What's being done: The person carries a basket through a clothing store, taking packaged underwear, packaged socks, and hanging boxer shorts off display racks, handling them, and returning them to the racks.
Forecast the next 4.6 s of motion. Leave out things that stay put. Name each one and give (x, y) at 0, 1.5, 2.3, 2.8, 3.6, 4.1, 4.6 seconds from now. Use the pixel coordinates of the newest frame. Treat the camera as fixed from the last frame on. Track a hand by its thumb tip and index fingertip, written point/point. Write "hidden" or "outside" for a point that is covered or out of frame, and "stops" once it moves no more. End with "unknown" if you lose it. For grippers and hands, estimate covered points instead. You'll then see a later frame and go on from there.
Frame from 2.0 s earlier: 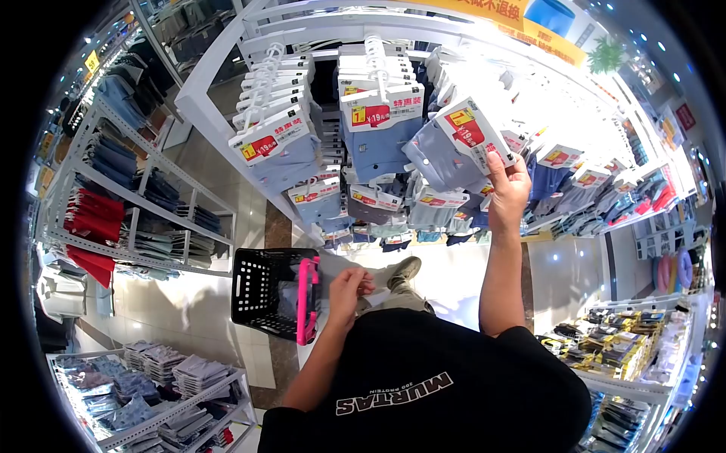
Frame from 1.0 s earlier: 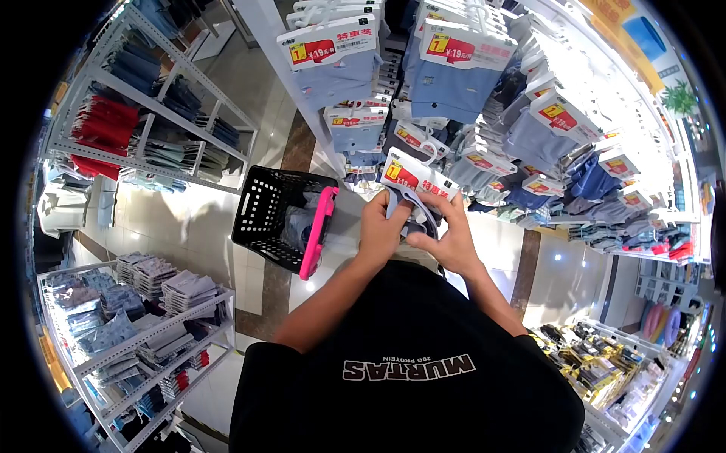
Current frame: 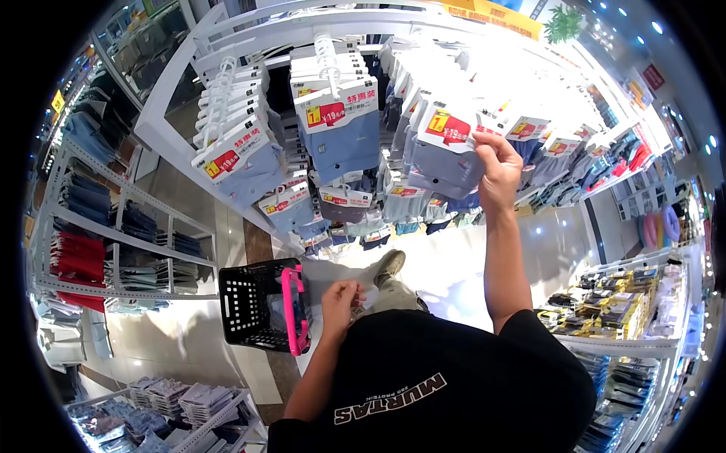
gray underwear pack with white card: (449, 149) (478, 150) hidden hidden hidden hidden hidden
left hand: (352, 283)/(358, 286) (494, 263)/(487, 269) (518, 331)/(513, 333) (482, 358)/(478, 351) (430, 407)/(425, 401) (413, 432)/(409, 425) (415, 435)/(409, 427)
right hand: (479, 145)/(475, 136) (522, 254)/(518, 247) (545, 332)/(543, 333) (467, 445)/(465, 452) outside outside outside

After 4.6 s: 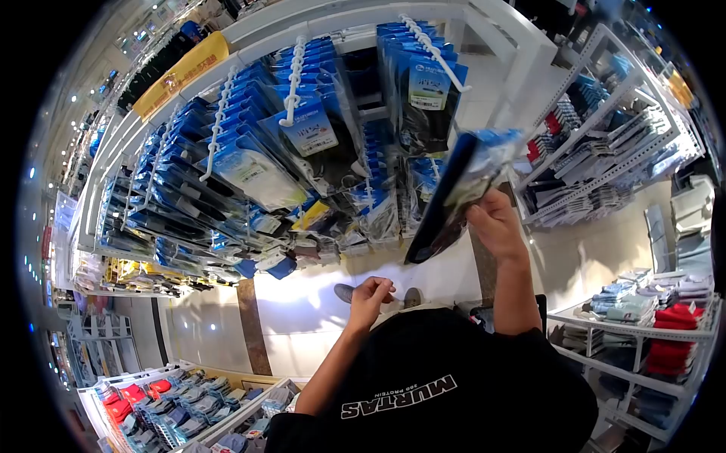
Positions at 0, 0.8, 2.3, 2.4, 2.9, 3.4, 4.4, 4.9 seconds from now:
black socks in blue-topped pack: (456, 195) (443, 251) (436, 117) stops
black socks in blue-topped pack: (427, 185) (427, 185) (427, 185) (427, 185) (426, 217) (429, 260) (437, 265) (445, 251)
left hand: (387, 281)/(391, 286) (440, 310)/(437, 280) (405, 300)/(404, 296) (405, 303)/(403, 299) (409, 306)/(407, 303) (420, 296)/(411, 278) (437, 316)/(432, 290) (417, 299)/(413, 290)
right hand: (467, 209)/(455, 192) (442, 243)/(412, 238) (456, 147)/(463, 137) (460, 163)/(469, 152) (441, 210)/(442, 211) (444, 233)/(435, 228) (433, 256)/(403, 254) (456, 248)/(459, 250)

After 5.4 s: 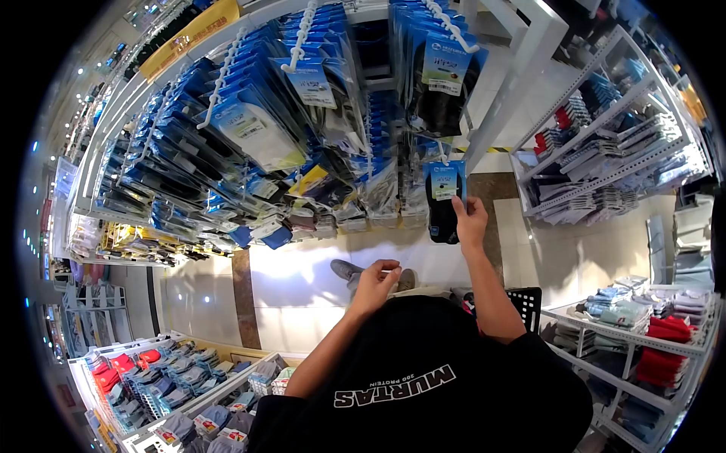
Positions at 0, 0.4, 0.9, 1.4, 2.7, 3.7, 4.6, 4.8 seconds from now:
black socks in blue-topped pack: (445, 202) (441, 184) (432, 177) stops
gray socks in blue-topped pack: (381, 189) (381, 189) (392, 216) (414, 232) (408, 223) (370, 190) stops
black socks in blue-topped pack: (320, 101) (320, 101) (320, 101) (320, 101) (320, 101) (320, 101) (368, 185) (374, 227)
left hand: (398, 270)/(396, 265) (362, 202)/(345, 188) (377, 211)/(375, 219) (409, 272)/(404, 270) (401, 288)/(396, 276) (320, 162)/(302, 145) (360, 198)/(365, 190) (360, 228)/(363, 245)
right hand: (455, 198)/(459, 201) (451, 192)/(455, 195) (441, 223)/(440, 220) (426, 211)/(422, 216) (420, 208)/(415, 212) (396, 201)/(402, 194) (430, 212)/(427, 211) (421, 202)/(414, 201)

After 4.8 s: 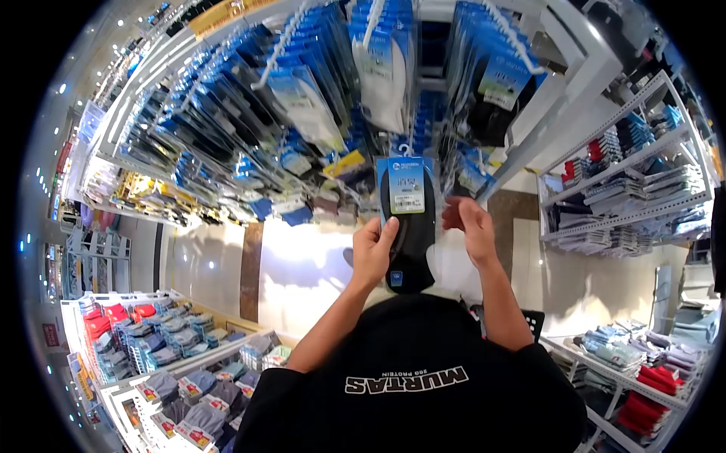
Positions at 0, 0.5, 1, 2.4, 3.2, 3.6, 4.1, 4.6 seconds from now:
black socks in blue-topped pack: (407, 221) (433, 229) (454, 238) (400, 103) (378, 90) stops
white socks in blue-topped pack: (306, 110) (306, 110) (306, 110) (306, 110) (313, 131) (293, 157) (409, 240) (444, 241)
left hand: (392, 220)/(392, 237) (420, 276)/(420, 279) (422, 286)/(431, 263) (317, 171)/(304, 161) (311, 152)/(313, 147) (293, 187)/(299, 173) (407, 261)/(408, 253) (446, 315)/(445, 257)
right hand: (455, 206)/(447, 204) (451, 217)/(446, 211) (453, 223)/(429, 216) (420, 121)/(426, 113) (417, 137)/(426, 117) (422, 199)/(422, 188) (421, 225)/(413, 222) (442, 227)/(420, 224)

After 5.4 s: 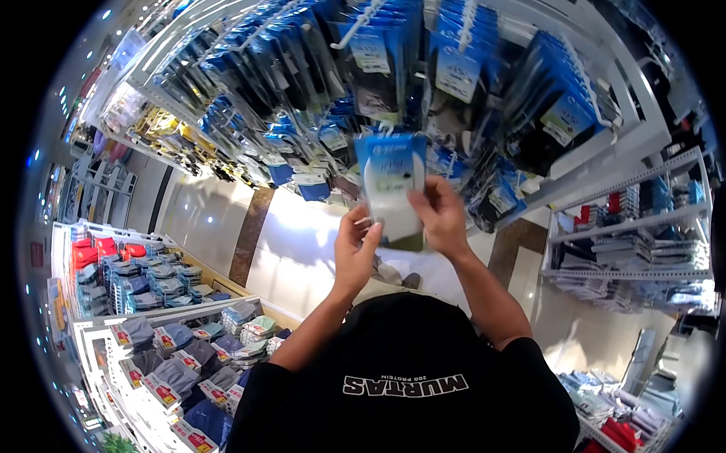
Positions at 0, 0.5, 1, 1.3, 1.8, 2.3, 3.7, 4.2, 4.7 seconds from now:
white socks in blue-topped pack: (394, 188) (373, 92) (366, 87) (366, 87) (366, 87) (366, 87) (366, 87) hidden hidden
navy socks in yellow pack: (388, 162) (388, 162) (388, 162) (381, 176) (408, 244) (447, 239) (399, 167) (375, 98) (362, 99)
left hand: (376, 224)/(369, 207) (363, 220)/(361, 215) (374, 166)/(360, 150) (367, 168)/(365, 167) (385, 202)/(389, 205) (423, 277)/(422, 275) (393, 258)/(397, 253) (395, 260)/(399, 259) (371, 192)/(365, 184)
right hand: (410, 196)/(413, 187) (386, 97)/(393, 88) (400, 177)/(410, 151) (428, 225)/(435, 211) (416, 235)/(416, 233) (468, 231)/(460, 228) (403, 183)/(409, 174) (376, 115)/(394, 104) (398, 157)/(412, 131)

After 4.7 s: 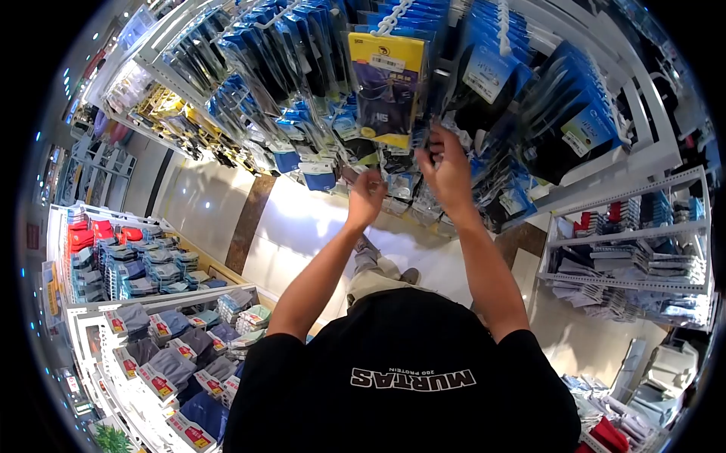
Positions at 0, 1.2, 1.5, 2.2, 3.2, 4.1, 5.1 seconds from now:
black socks in blue-topped pack: (399, 179) (399, 217) (403, 231) (422, 236) (425, 244) (402, 180) (389, 160)
left hand: (384, 185)/(379, 176) (384, 186)/(392, 183) (398, 200)/(405, 204) (418, 257)/(417, 253) (415, 250)/(416, 256) (391, 249)/(393, 249) (336, 143)/(327, 130)
right hand: (419, 152)/(435, 128) (442, 225)/(437, 219) (431, 237)/(425, 232) (443, 233)/(445, 225) (438, 235)/(441, 222) (414, 188)/(419, 182) (365, 242)/(369, 236)

